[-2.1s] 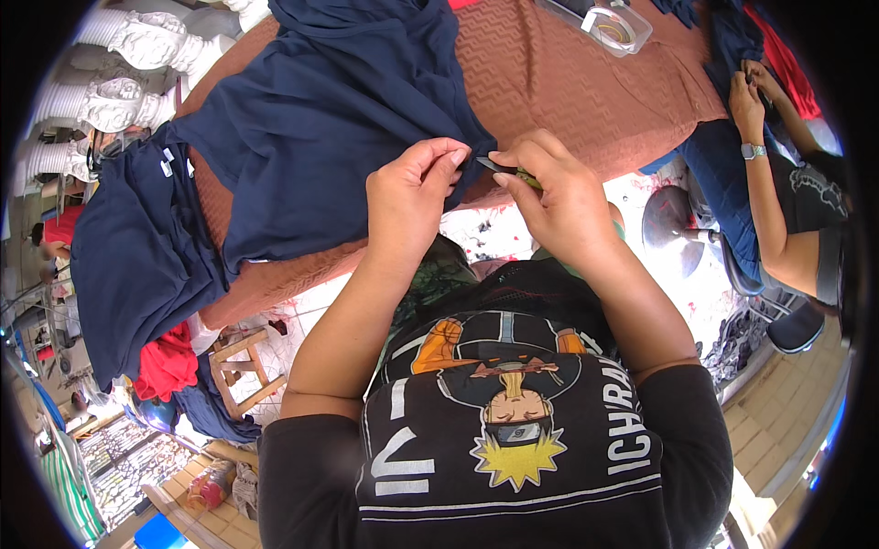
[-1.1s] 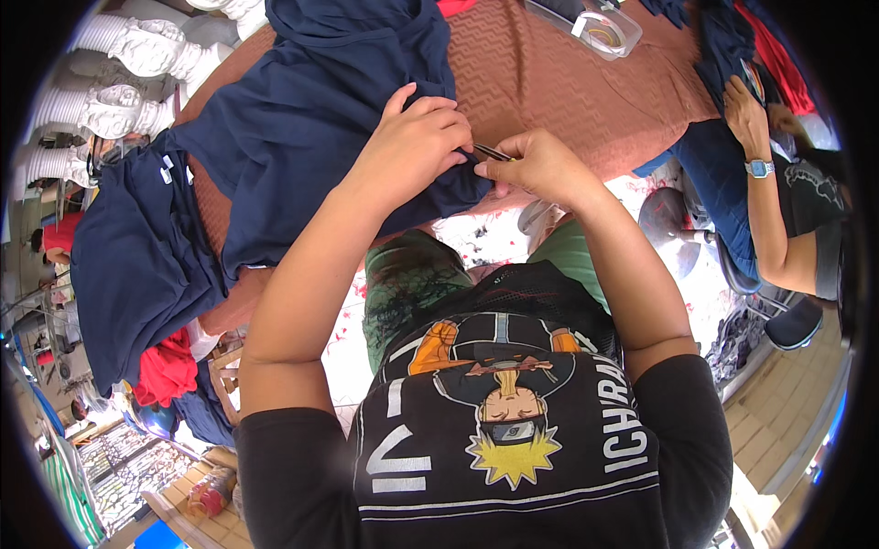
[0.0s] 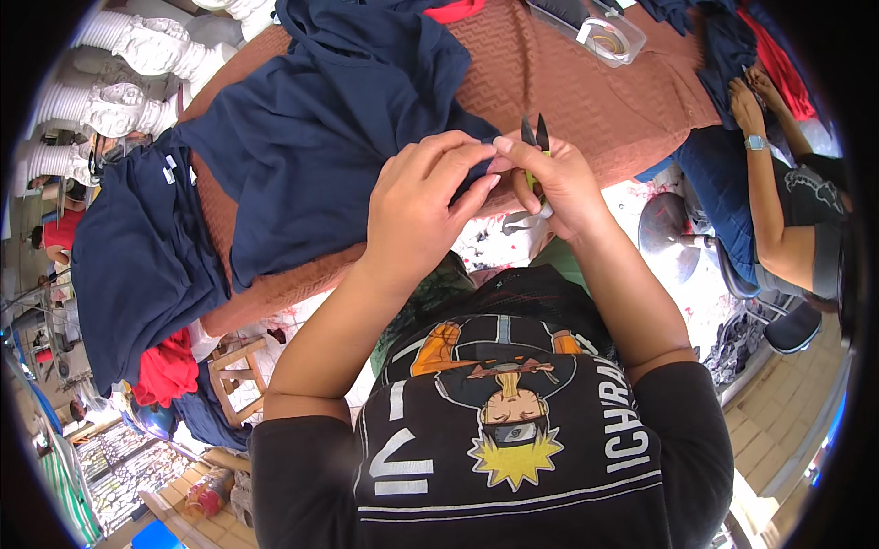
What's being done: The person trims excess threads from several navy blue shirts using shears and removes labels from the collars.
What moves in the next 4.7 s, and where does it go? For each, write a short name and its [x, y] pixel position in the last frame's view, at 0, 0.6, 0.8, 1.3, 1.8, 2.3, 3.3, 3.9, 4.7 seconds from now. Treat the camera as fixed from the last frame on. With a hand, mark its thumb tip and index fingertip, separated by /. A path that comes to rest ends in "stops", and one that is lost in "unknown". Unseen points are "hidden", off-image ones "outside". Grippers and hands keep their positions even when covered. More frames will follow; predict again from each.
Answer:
yellow-green thread snips: [536, 154] [531, 165] [526, 172] [528, 169] [525, 172] [559, 175] [558, 153] [540, 173] [517, 180]
left hand: [487, 180]/[480, 155] [473, 172]/[472, 173] [472, 161]/[470, 161] [461, 161]/[470, 138] [478, 167]/[483, 149] [485, 168]/[487, 161] [490, 168]/[488, 161] [478, 157]/[477, 157] [492, 194]/[475, 188]
right hand: [501, 142]/[494, 153] [496, 159]/[493, 170] [477, 183]/[482, 173] [480, 179]/[487, 176] [485, 187]/[490, 181] [534, 193]/[536, 169] [533, 163]/[537, 141] [521, 184]/[521, 159] [521, 189]/[528, 172]

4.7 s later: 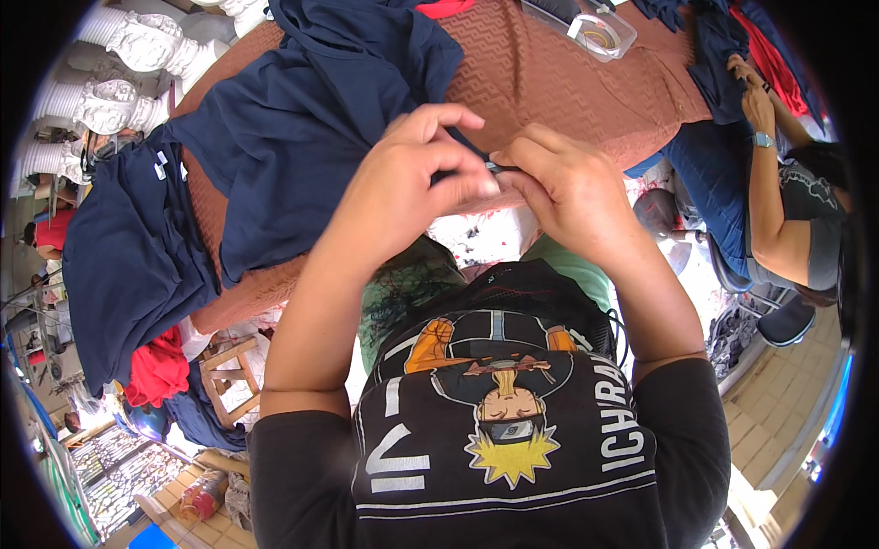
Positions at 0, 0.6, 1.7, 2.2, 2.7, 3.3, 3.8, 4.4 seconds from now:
navy blue Dickies T-shirt: [330, 124] [336, 115] [377, 55] outside [393, 99] [411, 100] [377, 114] [401, 119]
yellow-green thread snips: [508, 169] [680, 143] outside hidden [678, 113] [547, 137] [650, 94] [531, 159]
left hand: [484, 181]/[467, 176] [498, 230]/[498, 179] [413, 43]/[394, 15] [196, 6]/outside [370, 258]/[379, 189] [401, 108]/[384, 78] [337, 146]/[332, 140] [454, 178]/[459, 161]
right hand: [513, 178]/[520, 161] [647, 155]/[648, 116] outside unknown

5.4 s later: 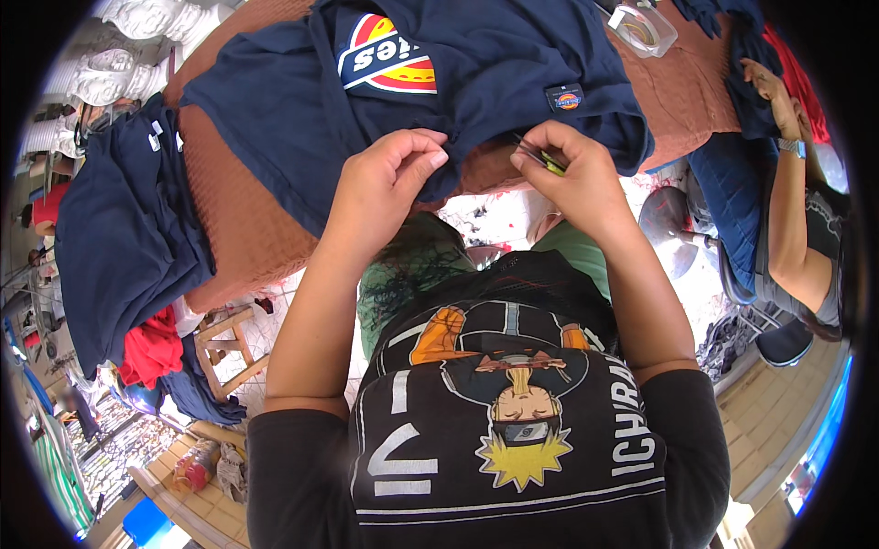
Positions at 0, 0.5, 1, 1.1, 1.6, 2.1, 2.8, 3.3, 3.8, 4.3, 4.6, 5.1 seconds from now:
yellow-green thread snips: [544, 156] [516, 140] [519, 128] [519, 127] [503, 153] [526, 148] [528, 155] [523, 149] [529, 146] [526, 142] [526, 144] [531, 156]
left hand: [439, 158]/[437, 152] [434, 149]/[435, 138] [446, 133]/[457, 119] [452, 141]/[457, 133] [455, 129]/[450, 130] [468, 135]/[460, 134] [474, 140]/[465, 146] [459, 152]/[466, 133] [466, 154]/[469, 132] [465, 148]/[466, 138] [469, 160]/[464, 146] [478, 151]/[471, 143]
right hand: [516, 160]/[522, 150] [485, 147]/[485, 120] [490, 127]/[498, 115] [488, 127]/[496, 114] [475, 164]/[487, 141] [515, 161]/[518, 139] [510, 165]/[515, 144] [492, 157]/[488, 135] [498, 155]/[488, 140] [496, 153]/[490, 142] [495, 153]/[488, 141] [528, 169]/[532, 144]

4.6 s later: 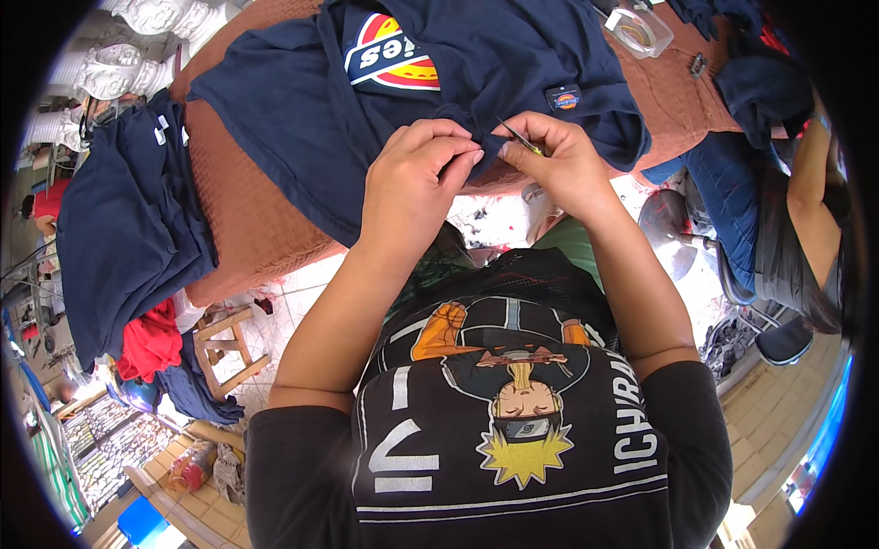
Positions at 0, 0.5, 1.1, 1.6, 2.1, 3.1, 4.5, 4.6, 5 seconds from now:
yellow-green thread snips: [526, 140] [531, 149] [634, 104] [549, 143] [541, 105] [547, 125] [536, 154] [536, 156] [567, 136]
left hand: [471, 154]/[467, 141] [480, 144]/[473, 137] [439, 248]/[428, 247] [482, 146]/[499, 119] [464, 138]/[469, 126] [469, 145]/[463, 141] [485, 144]/[474, 140] [486, 146]/[475, 141] [439, 257]/[410, 244]
right hand: [496, 148]/[489, 137] [528, 162]/[532, 137] [634, 114]/[638, 89] [523, 155]/[521, 114] [509, 116]/[505, 117] [525, 138]/[526, 101] [535, 164]/[524, 142] [533, 167]/[523, 145] [552, 155]/[557, 124]

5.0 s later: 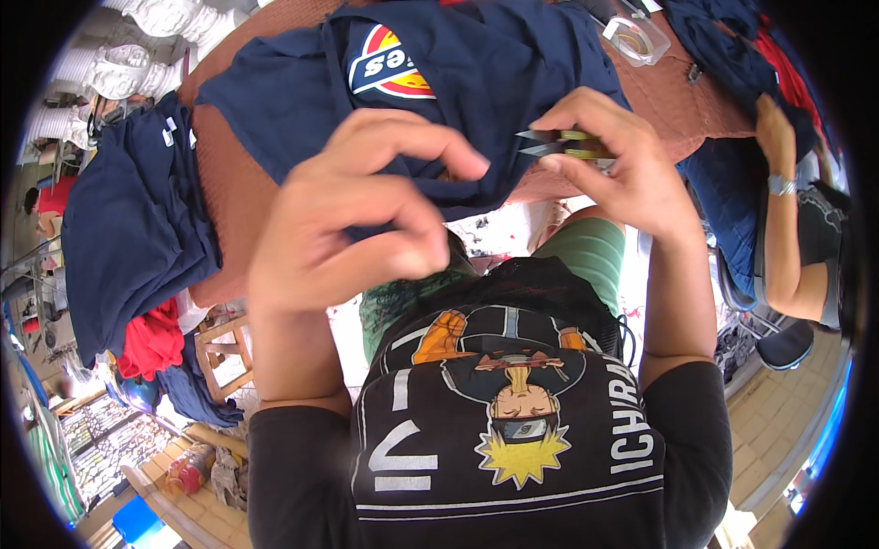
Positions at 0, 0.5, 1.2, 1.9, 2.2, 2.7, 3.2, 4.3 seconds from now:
yellow-green thread snips: [563, 143] [538, 157] [546, 161] [556, 142] [549, 156] [535, 162] [534, 161] [583, 121]
left hand: [436, 255]/[410, 246] [461, 177]/[459, 136] [452, 144]/[465, 109] [489, 151]/[494, 135] [490, 140]/[485, 138] [491, 137]/[490, 131] [498, 140]/[495, 134] [494, 244]/[508, 213]
right hand: [549, 162]/[553, 131] [504, 168]/[507, 175] [504, 163]/[503, 131] [513, 150]/[514, 141] [532, 163]/[528, 138] [520, 173]/[514, 154] [518, 173]/[516, 154] [561, 137]/[564, 109]

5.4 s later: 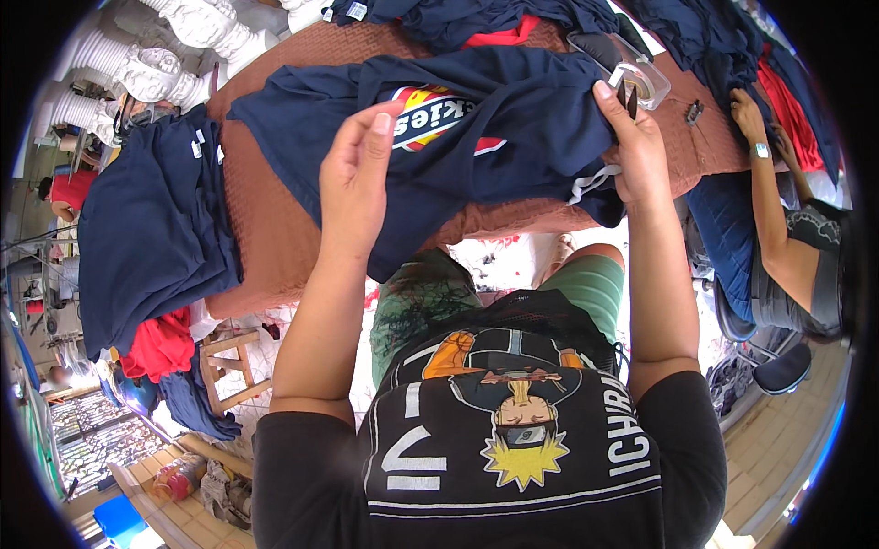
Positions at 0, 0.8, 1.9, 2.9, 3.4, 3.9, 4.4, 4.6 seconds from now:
navy blue Dickies T-shirt: [433, 144] [455, 145] [443, 143] [461, 151] [443, 149] [430, 133] [473, 119] [472, 145]
yellow-green thread snips: [628, 104] [637, 132] [657, 147] [660, 146] [708, 192] [596, 120] [614, 164] [618, 178]
left hand: [389, 119]/[405, 114] [482, 115]/[475, 110] [329, 261]/[364, 272] [415, 178]/[432, 180] [493, 243]/[494, 216] [455, 184]/[444, 174] [497, 134]/[486, 124] [496, 135]/[488, 133]
right hand: [595, 84]/[584, 93] [606, 120]/[599, 119] [624, 136]/[619, 117] [630, 138]/[623, 118] [689, 188]/[678, 163] [581, 119]/[568, 93] [595, 159]/[586, 133] [597, 171]/[592, 146]

